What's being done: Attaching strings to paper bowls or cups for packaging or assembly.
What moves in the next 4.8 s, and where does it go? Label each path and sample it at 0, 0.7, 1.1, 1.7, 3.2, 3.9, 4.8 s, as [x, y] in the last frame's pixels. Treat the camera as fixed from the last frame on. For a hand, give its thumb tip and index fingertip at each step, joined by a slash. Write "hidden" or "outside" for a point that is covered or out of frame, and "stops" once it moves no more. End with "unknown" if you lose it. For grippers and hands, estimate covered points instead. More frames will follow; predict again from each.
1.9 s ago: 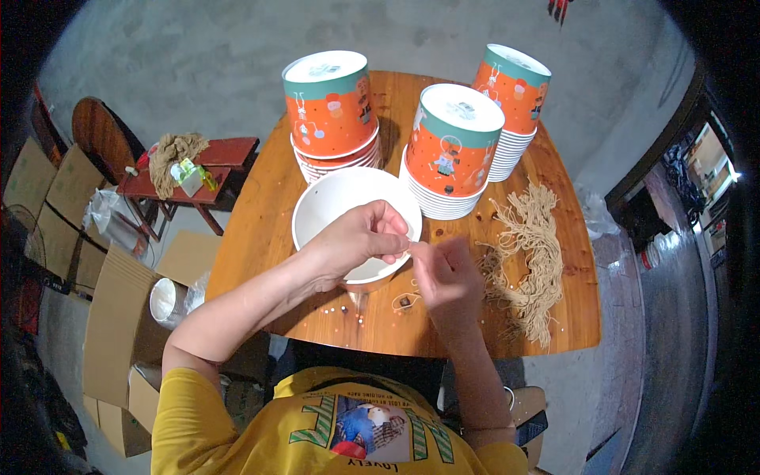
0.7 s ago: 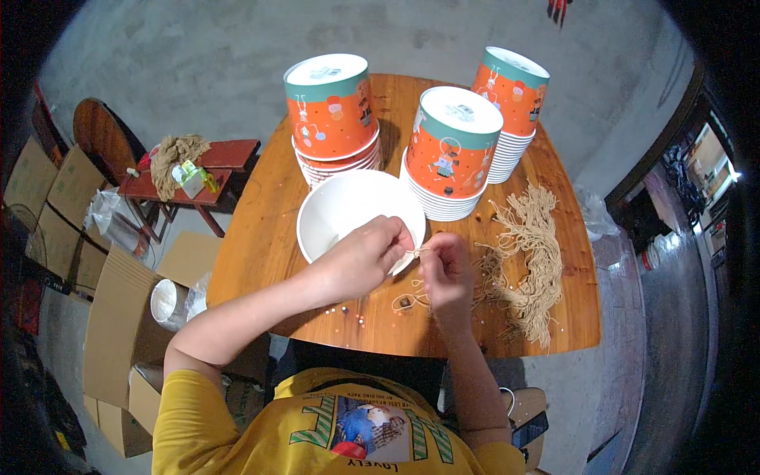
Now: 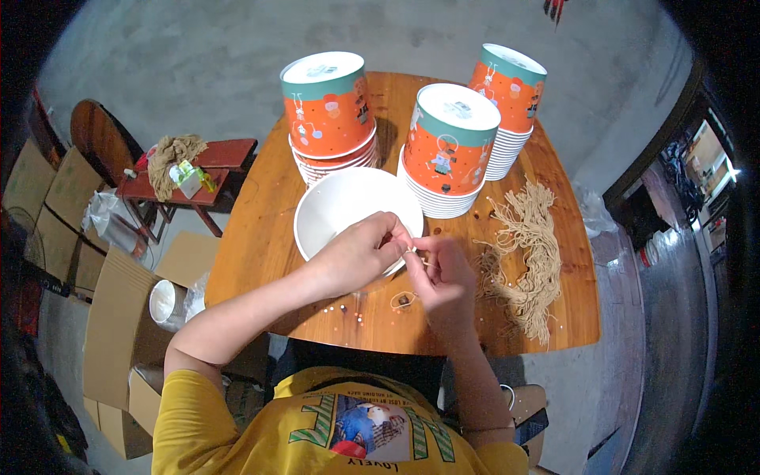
orange and teal paper bucket: [356, 221] [354, 219] [357, 219] [353, 218] [387, 229] stops
piece of twine: [412, 256] [416, 274] [414, 266] [415, 265] [391, 247] [387, 233] [396, 225]
left hand: [403, 245]/[400, 246] [397, 240]/[391, 238] [398, 243]/[391, 245] [383, 231]/[380, 228] [367, 270]/[361, 265] [382, 248]/[373, 250] [378, 277]/[379, 261]
right hand: [409, 259]/[418, 248] [423, 259]/[425, 254] [423, 260]/[417, 265] [440, 261]/[434, 263] [404, 222]/[402, 219] [401, 215]/[407, 218] [411, 202]/[421, 206]

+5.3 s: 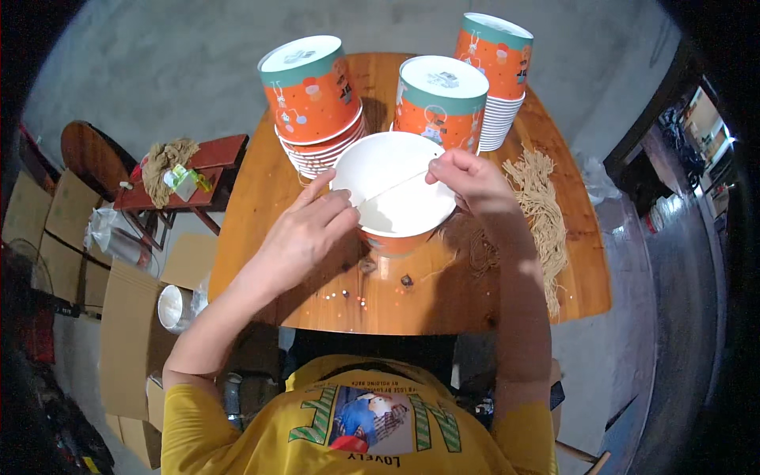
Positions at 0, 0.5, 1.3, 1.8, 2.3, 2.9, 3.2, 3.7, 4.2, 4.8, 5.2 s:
orange and teal paper bucket: [394, 194] [401, 192] [416, 195] [383, 214] [357, 209] stops
piece of twine: [395, 186] [377, 202] [381, 200] [415, 172] [442, 188] [445, 186] [337, 167] [358, 188] [358, 188] [358, 188] [394, 203]
piece of twine: hidden hidden hidden hidden hidden hidden hidden [488, 213] [466, 244] [457, 231] [402, 262]
left hand: [342, 225]/[350, 219] [350, 227]/[360, 208] [375, 227]/[366, 205] [322, 197]/[334, 188] [437, 202]/[434, 187] [428, 154]/[417, 155] [459, 161]/[453, 153] [461, 203]/[471, 176] [449, 256]/[442, 244] [423, 247]/[426, 234] [379, 232]/[379, 223]
right hand: [430, 162]/[429, 179] [392, 206]/[395, 195] [387, 184]/[386, 189] [496, 158]/[485, 161] [454, 182]/[449, 179] [491, 185]/[491, 178] [458, 198]/[466, 161] [480, 244]/[476, 234] [477, 241]/[484, 233] [443, 237]/[441, 222] [417, 259]/[423, 259]

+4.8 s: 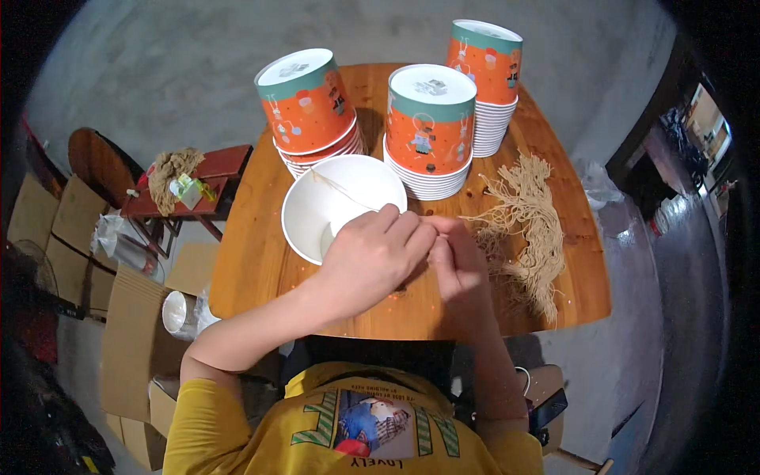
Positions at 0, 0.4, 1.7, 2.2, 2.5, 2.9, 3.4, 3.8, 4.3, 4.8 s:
orange and teal paper bucket: [343, 214] [350, 214] [355, 214] [353, 211] [355, 212] [356, 212] [354, 212] [354, 213] [351, 213] [358, 211]
piece of twine: [349, 196] [380, 209] [383, 213] [383, 210] [384, 212] [385, 211] [383, 211] [385, 206] [350, 194] [350, 187]
piece of twine: [444, 235] [392, 267] [389, 265] [391, 262] [387, 256] [387, 256] [384, 255] [396, 254] [401, 245] [409, 221]
left hand: [411, 251]/[412, 239] [368, 237]/[369, 228] [381, 273]/[380, 264] [372, 267]/[374, 251] [372, 266]/[376, 244] [375, 266]/[379, 243] [381, 247]/[383, 246] [382, 218]/[380, 225] [399, 238]/[401, 240] [409, 236]/[411, 234]
right hand: [430, 241]/[428, 226] [407, 263]/[413, 264] [397, 268]/[397, 272] [394, 267]/[401, 269] [387, 262]/[401, 259] [390, 258]/[403, 256] [385, 258]/[399, 259] [404, 262]/[413, 260] [405, 257]/[412, 256] [402, 227]/[408, 220]

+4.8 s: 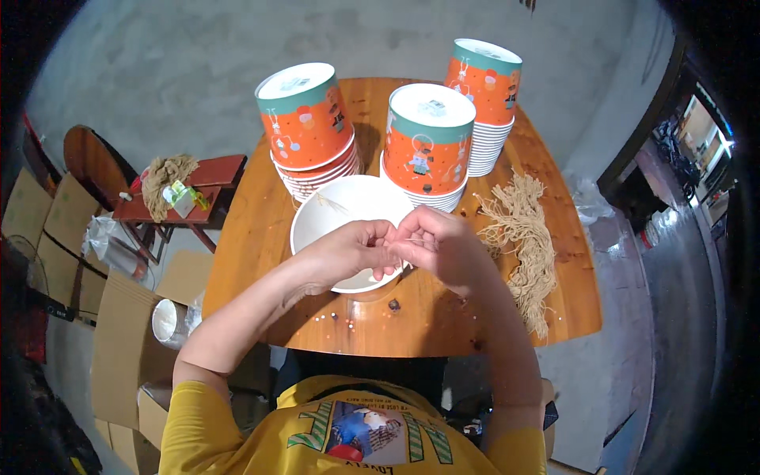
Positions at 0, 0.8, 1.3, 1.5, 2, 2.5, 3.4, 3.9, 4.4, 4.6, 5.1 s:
orange and teal paper bucket: [353, 233] [356, 233] [360, 237] [361, 237] [361, 238] [363, 230] [365, 228] [360, 221] stops
piece of twine: [344, 209] [359, 212] [365, 218] [365, 218] [364, 217] [367, 214] [370, 214] [363, 205] stops
piece of twine: [401, 242] [417, 254] [408, 267] [423, 255] [412, 263] [416, 262] [410, 257] [413, 253] [408, 252] [408, 253] [399, 254]
left hand: [401, 256]/[404, 254] [413, 256]/[410, 260] [411, 253]/[417, 255] [409, 257]/[416, 255] [410, 267]/[409, 252] [410, 269]/[418, 250] [400, 267]/[403, 252] [397, 259]/[397, 245] [402, 255]/[400, 247] [400, 255]/[400, 245] [388, 250]/[392, 235]
right hand: [394, 248]/[400, 240] [420, 259]/[428, 256] [406, 272]/[413, 269] [423, 264]/[430, 258] [420, 270]/[430, 262] [422, 264]/[429, 258] [416, 264]/[426, 258] [421, 259]/[427, 253] [411, 259]/[420, 257] [414, 257]/[421, 256] [408, 260]/[414, 258]

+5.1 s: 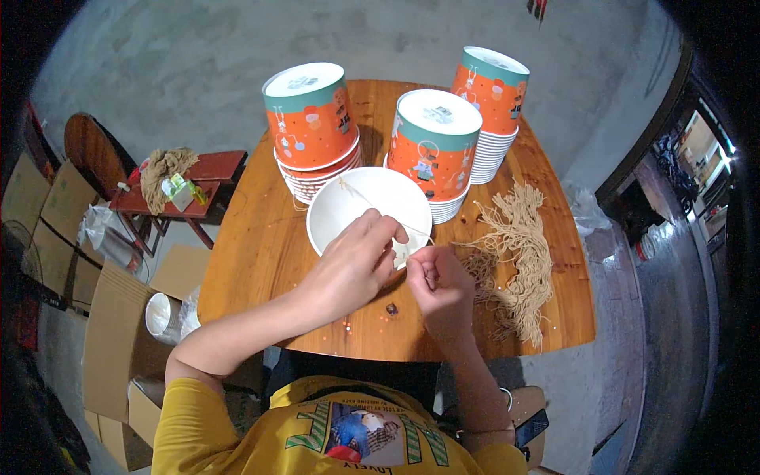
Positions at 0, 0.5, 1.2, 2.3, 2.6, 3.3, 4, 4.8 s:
piece of twine: [403, 259] [403, 262] [406, 261] [409, 255] [412, 259] stops
left hand: [392, 255]/[397, 239] [401, 259]/[397, 253] [399, 257]/[407, 235] [406, 257]/[411, 227] [407, 257]/[408, 230] [409, 260]/[409, 232] [412, 266]/[416, 241] [405, 256]/[403, 250]
right hand: [411, 264]/[417, 263] [411, 264]/[415, 262] [412, 264]/[419, 262] [414, 261]/[420, 259] [421, 262]/[426, 255] [422, 261]/[425, 257] [420, 264]/[426, 259] [432, 259]/[431, 256]

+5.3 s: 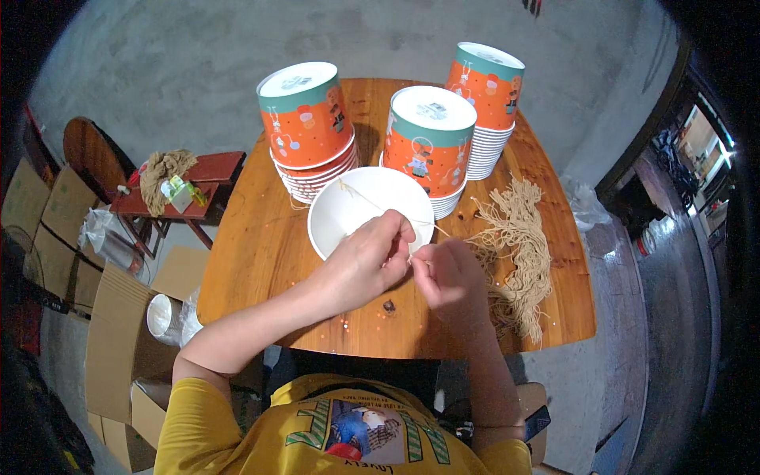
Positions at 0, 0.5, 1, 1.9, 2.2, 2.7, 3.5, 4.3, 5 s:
orange and teal paper bucket: [369, 222] [375, 223] [368, 234] [364, 232] [362, 241] [317, 316] [303, 87] [301, 110] [301, 110]
orange and teal paper bucket: [429, 142] [429, 142] [429, 142] [429, 142] [429, 142] [429, 142] [429, 142] [413, 141] [416, 123]
piece of twine: [378, 208] [390, 207] [378, 202] [378, 198] [392, 201] hidden hidden hidden hidden
piece of twine: [411, 259] [415, 258] [362, 271] [359, 249] [358, 261] hidden hidden hidden hidden
left hand: [404, 255]/[403, 240] [382, 270]/[376, 254] [326, 270]/[329, 260] [357, 288]/[350, 281] [333, 280]/[335, 271] [299, 238]/[311, 241] [204, 458]/[237, 401] [338, 316]/[341, 263] [382, 175]/[373, 154]
right hand: [419, 261]/[426, 256] [430, 256]/[437, 250] [367, 256]/[379, 250] [367, 233]/[385, 233] [380, 232]/[390, 235] [395, 296]/[368, 284] [349, 103]/[343, 114] [423, 111]/[434, 108] [425, 103]/[435, 100]

